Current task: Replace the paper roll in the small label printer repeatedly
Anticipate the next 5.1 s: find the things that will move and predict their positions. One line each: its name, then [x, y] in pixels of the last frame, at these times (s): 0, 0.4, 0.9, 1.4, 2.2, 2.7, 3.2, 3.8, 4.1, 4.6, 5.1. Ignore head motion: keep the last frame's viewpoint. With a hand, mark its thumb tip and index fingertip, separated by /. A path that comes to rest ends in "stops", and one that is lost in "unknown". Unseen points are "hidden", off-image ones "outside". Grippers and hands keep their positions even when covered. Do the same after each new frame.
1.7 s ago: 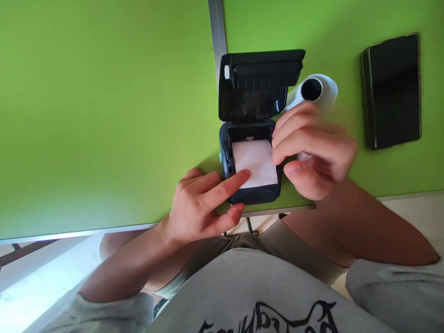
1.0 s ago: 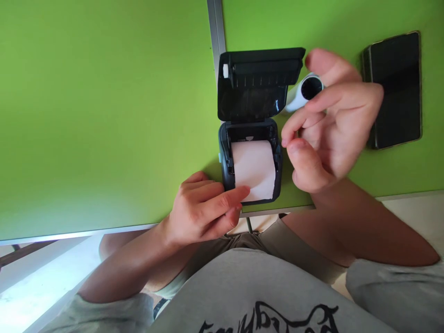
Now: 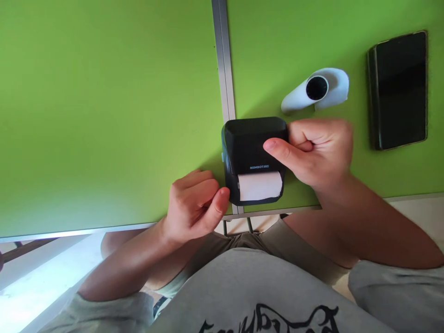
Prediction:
left hand: [229, 188]/[204, 215] [217, 155]/[211, 142] [220, 158]/[224, 122] [222, 160]/[228, 126] [217, 157]/[222, 128] [218, 164]/[222, 127] [226, 196]/[220, 146] [250, 202]/[221, 146] [249, 203]/[218, 163] [250, 202]/[216, 165] [254, 205]/[221, 149]
right hand: [256, 143]/[312, 155] [261, 148]/[315, 167] [268, 142]/[306, 163] [275, 133]/[264, 124] [284, 137]/[261, 118] [287, 127]/[264, 117] [280, 127]/[263, 119] [279, 128]/[263, 120] [279, 127]/[263, 120] [282, 128]/[259, 121] unknown

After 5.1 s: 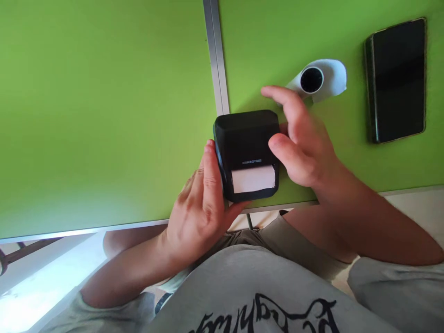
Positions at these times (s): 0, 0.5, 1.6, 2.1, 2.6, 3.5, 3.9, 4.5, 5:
white paper roll with narrow core: [253, 179] [253, 179] [246, 154] [305, 99] [410, 2] [355, 48] stops
white paper roll with wide black core: [310, 81] [310, 81] [310, 81] [310, 81] [310, 81] [310, 81] [304, 95] [315, 114] [297, 132]
left hand: [250, 202]/[210, 145] [247, 214]/[211, 116] [248, 212]/[220, 123] [247, 216]/[216, 121] [248, 213]/[219, 121] [249, 213]/[220, 120] [249, 213]/[220, 121] [249, 212]/[223, 124] [247, 210]/[223, 124]

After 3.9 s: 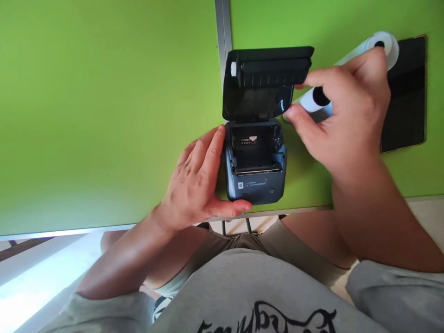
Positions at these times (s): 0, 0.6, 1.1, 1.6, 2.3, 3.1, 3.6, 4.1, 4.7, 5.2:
white paper roll with wide black core: [312, 102] [322, 118] [311, 131] [268, 140] [267, 145] [262, 156] [259, 164] [260, 167] [263, 185] [263, 185]
left hand: [254, 216]/[229, 124] [254, 216]/[230, 127] [252, 213]/[231, 127] [252, 214]/[233, 128] [251, 215]/[231, 127] [249, 212]/[245, 142] [247, 223]/[253, 184] [251, 225]/[248, 186] [220, 167]/[194, 200] [223, 165]/[204, 192]
right hand: [286, 107]/[295, 87] [303, 124]/[339, 73] [272, 170]/[307, 97] [255, 153]/[262, 137] [262, 155]/[271, 152] [260, 170]/[264, 173] [295, 157]/[279, 159] unknown

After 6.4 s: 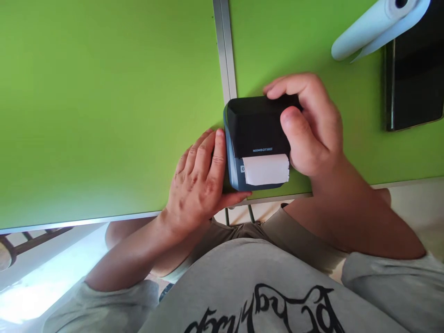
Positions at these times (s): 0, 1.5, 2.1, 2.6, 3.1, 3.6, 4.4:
left hand: [253, 194]/[225, 129] [252, 191]/[229, 135] [250, 188]/[232, 135] [253, 191]/[230, 136] [253, 193]/[230, 133] [231, 173]/[208, 137] [213, 146]/[207, 152]
right hand: [284, 115]/[264, 104] [291, 111]/[264, 102] [288, 111]/[266, 97] [292, 110]/[271, 92] unknown

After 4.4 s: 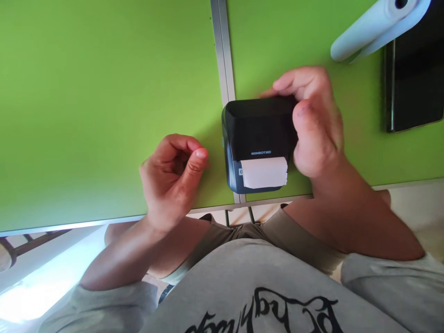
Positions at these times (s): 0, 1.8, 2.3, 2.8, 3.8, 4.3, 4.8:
left hand: [211, 149]/[205, 155] [230, 168]/[215, 185] [214, 159]/[221, 162] [255, 196]/[225, 138] [252, 189]/[231, 134] [252, 189]/[229, 134] [254, 191]/[226, 138]
right hand: [300, 107]/[271, 92] [297, 110]/[268, 96] [297, 107]/[268, 97] [295, 110]/[268, 98] [296, 124]/[268, 88] [294, 125]/[267, 85] [258, 169]/[258, 105]

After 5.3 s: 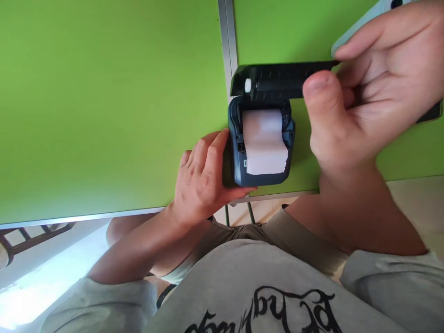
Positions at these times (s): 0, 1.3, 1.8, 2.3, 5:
white paper roll with narrow core: [364, 22] [364, 22] [364, 22] [364, 22] [271, 125]
white paper roll with wide black core: [264, 134] [301, 110] [369, 45] [352, 58] [327, 34]
right hand: [308, 80]/[317, 73] [310, 86]/[314, 57] [353, 52]/[354, 51] [344, 52]/[322, 59] [267, 138]/[261, 126]

